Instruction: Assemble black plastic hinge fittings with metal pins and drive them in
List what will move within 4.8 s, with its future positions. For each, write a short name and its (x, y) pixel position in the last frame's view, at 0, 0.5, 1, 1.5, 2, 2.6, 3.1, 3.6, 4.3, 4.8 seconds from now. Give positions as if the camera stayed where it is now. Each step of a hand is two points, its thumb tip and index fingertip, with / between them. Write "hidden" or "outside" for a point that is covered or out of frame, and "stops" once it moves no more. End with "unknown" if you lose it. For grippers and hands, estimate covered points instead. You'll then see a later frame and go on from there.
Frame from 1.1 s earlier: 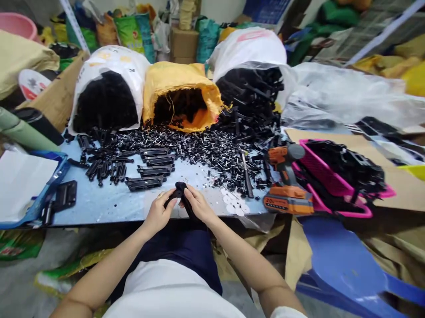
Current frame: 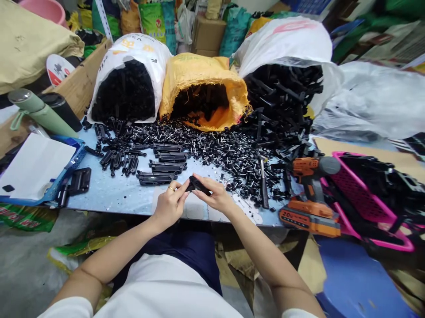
black plastic hinge fitting: (195, 185) (190, 185) (198, 183) (197, 189) (186, 193) (180, 196) (175, 195) stops
black plastic link arm: hidden hidden hidden hidden hidden (258, 130) (255, 145) (196, 207) (194, 213) (194, 202)
left hand: (186, 192)/(190, 180) (186, 184)/(192, 177) (193, 189)/(196, 173) (193, 189)/(199, 176) (175, 188)/(173, 177) (186, 199)/(193, 194) (186, 198)/(191, 191) (196, 211)/(194, 194) (194, 221)/(192, 195) (193, 208)/(195, 197)
right hand: (196, 193)/(192, 175) (195, 192)/(194, 172) (202, 191)/(201, 171) (200, 195)/(203, 173) (209, 180)/(209, 168) (264, 140)/(271, 139) (258, 146)/(257, 147) (204, 213)/(207, 208) (207, 217)/(211, 211) (209, 211)/(214, 203)

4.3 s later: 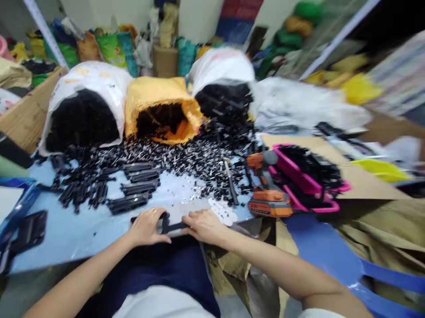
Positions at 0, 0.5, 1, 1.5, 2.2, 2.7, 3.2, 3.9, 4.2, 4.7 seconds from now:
black plastic hinge fitting: (151, 221) (152, 218) (162, 211) (162, 211) (162, 211) (162, 211) (162, 211) (164, 211) (165, 212) (153, 218)
black plastic link arm: (179, 226) (178, 216) (186, 212) stops
left hand: (172, 238)/(167, 211) (170, 224)/(170, 211) (181, 177)/(184, 172) (182, 169)/(185, 167) (175, 176)/(176, 175) (138, 205)/(141, 200) (139, 210)/(142, 204) (144, 218)/(148, 210) (150, 222)/(150, 214) (156, 223)/(153, 229)
right hand: (183, 230)/(188, 222) (184, 223)/(189, 213) (194, 196)/(196, 189) (206, 163)/(205, 160) (204, 162)/(205, 163) (182, 192)/(183, 191) (177, 205)/(177, 205) (177, 206)/(176, 206) (175, 210)/(173, 210) (146, 220)/(139, 210)

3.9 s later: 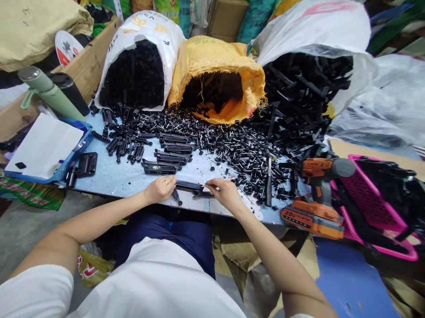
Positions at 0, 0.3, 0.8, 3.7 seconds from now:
black plastic hinge fitting: (187, 186) (188, 187) (175, 189) (161, 181)
left hand: (173, 186)/(178, 180) (178, 191)/(180, 184) (181, 193)/(176, 198) unknown
right hand: (206, 185)/(205, 185) (203, 188)/(200, 188) (175, 187)/(169, 178) unknown

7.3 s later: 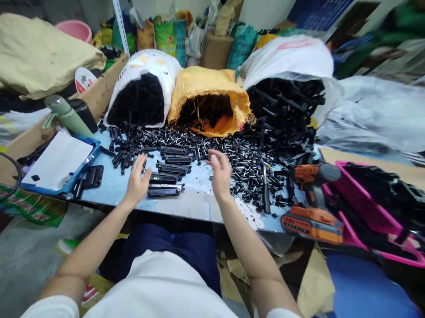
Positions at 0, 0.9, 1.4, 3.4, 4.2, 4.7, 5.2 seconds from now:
left hand: (148, 168)/(145, 157) (159, 167)/(159, 161) (173, 181)/(166, 168) unknown

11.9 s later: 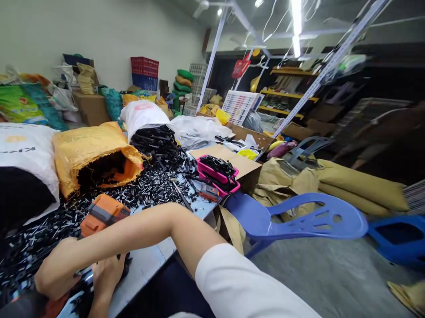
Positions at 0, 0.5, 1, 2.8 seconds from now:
orange and grey cordless drill: hidden hidden (87, 250) (118, 191)
left hand: (124, 248)/(117, 244) (125, 245)/(117, 240) (124, 249)/(111, 242) (103, 236)/(93, 227)

